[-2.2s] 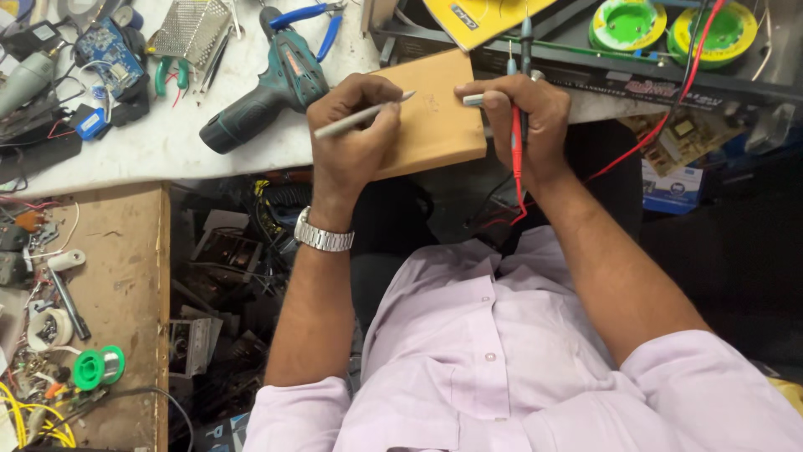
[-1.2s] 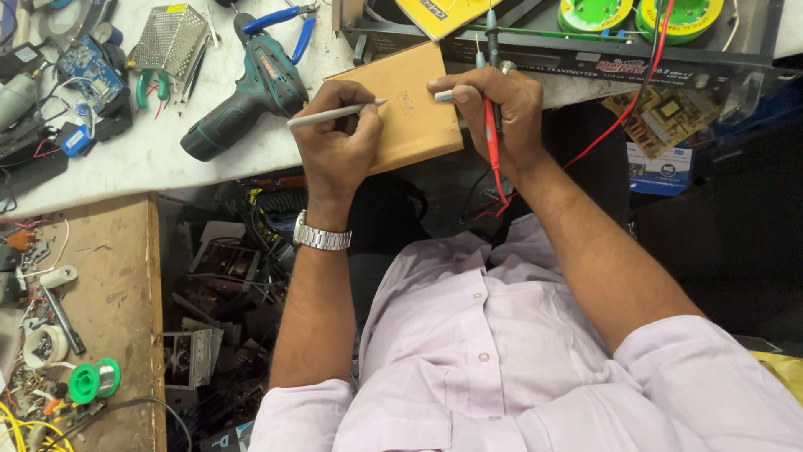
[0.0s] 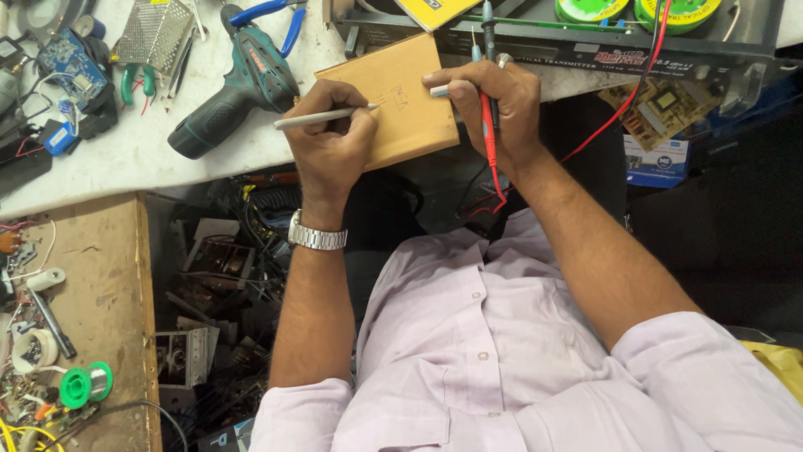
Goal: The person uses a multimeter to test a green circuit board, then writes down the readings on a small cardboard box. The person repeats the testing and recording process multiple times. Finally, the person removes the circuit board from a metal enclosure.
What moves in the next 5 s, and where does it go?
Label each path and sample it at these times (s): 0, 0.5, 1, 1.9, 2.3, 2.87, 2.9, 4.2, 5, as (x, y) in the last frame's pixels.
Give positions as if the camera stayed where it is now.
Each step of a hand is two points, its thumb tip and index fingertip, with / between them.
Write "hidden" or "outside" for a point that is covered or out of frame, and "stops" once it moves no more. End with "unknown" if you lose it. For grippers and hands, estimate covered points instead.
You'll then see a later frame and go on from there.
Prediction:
grey pen: (326, 116) (342, 111) (343, 113) (342, 117) (325, 123) (332, 125) (332, 125) (336, 127) (332, 122)
left hand: (366, 101)/(362, 99) (379, 95)/(375, 92) (381, 99)/(378, 96) (382, 103)/(380, 98) (362, 104)/(360, 103) (371, 108)/(369, 108) (372, 108)/(370, 108) (371, 114)/(374, 112) (370, 102)/(368, 102)

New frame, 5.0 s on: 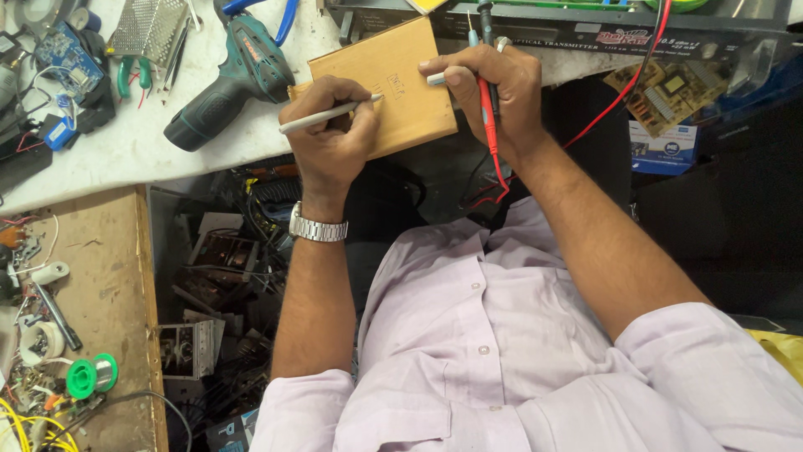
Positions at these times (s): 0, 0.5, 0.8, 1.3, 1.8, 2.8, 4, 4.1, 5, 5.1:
left hand: (367, 93)/(364, 92) (357, 83)/(357, 82) (363, 88)/(360, 87) (367, 91)/(366, 92) (367, 98)/(367, 98) (366, 77)/(366, 71) (369, 80)/(369, 78) (369, 80)/(370, 78) (362, 95)/(362, 92) (361, 97)/(363, 91)

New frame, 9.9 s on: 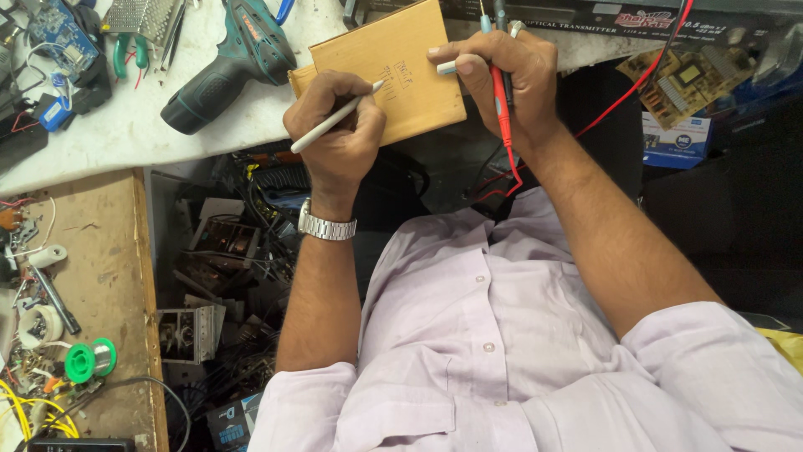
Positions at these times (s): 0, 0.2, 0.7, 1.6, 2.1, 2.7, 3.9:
grey pen: (336, 117) (335, 114) (341, 114) (336, 110) (305, 84) hidden hidden
small grey pen cap: (445, 68) (445, 67) (445, 69) (443, 62) (435, 38) (407, 13) hidden
red multimeter probe: (501, 98) (499, 98) (500, 100) (498, 94) (490, 81) (445, 43) outside
black multimeter probe: (502, 33) (502, 33) (502, 34) (500, 27) (497, 8) outside outside
small tan cardboard box: (386, 74) (386, 74) (386, 75) (385, 70) (382, 67) (361, 58) (360, 51)
left hand: (363, 94)/(363, 91) (362, 92)/(363, 89) (367, 90)/(366, 86) (364, 86)/(363, 85) (337, 53)/(338, 44) outside outside
right hand: (450, 61)/(440, 51) (450, 58)/(441, 51) (450, 58)/(443, 55) (444, 51)/(435, 45) (445, 28)/(435, 26) (405, 14)/outside outside

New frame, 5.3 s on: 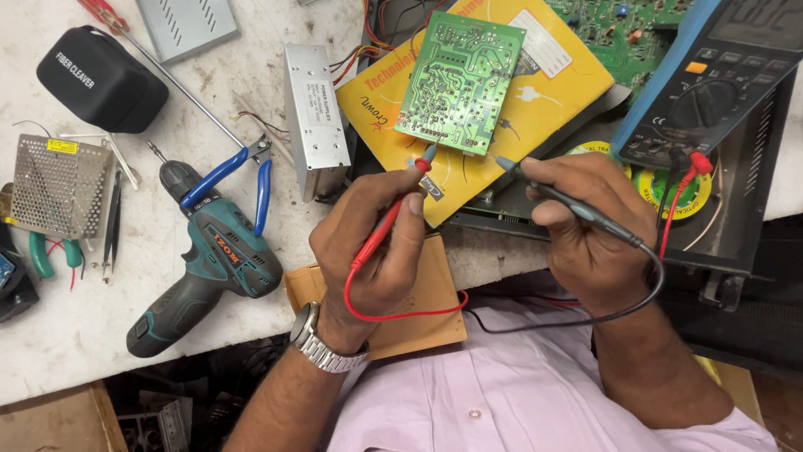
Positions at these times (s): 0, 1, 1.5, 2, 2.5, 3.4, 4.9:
red multimeter probe: (389, 216) (395, 216) (404, 211) (408, 207) (410, 204) (407, 207) (403, 209)
black multimeter probe: (571, 205) (555, 205) (551, 207) (551, 206) (548, 207) (551, 211) (547, 214)
right hand: (527, 212)/(532, 166) (506, 202)/(518, 168) (507, 202)/(519, 170) (507, 199)/(518, 170) (507, 201)/(517, 173) stops

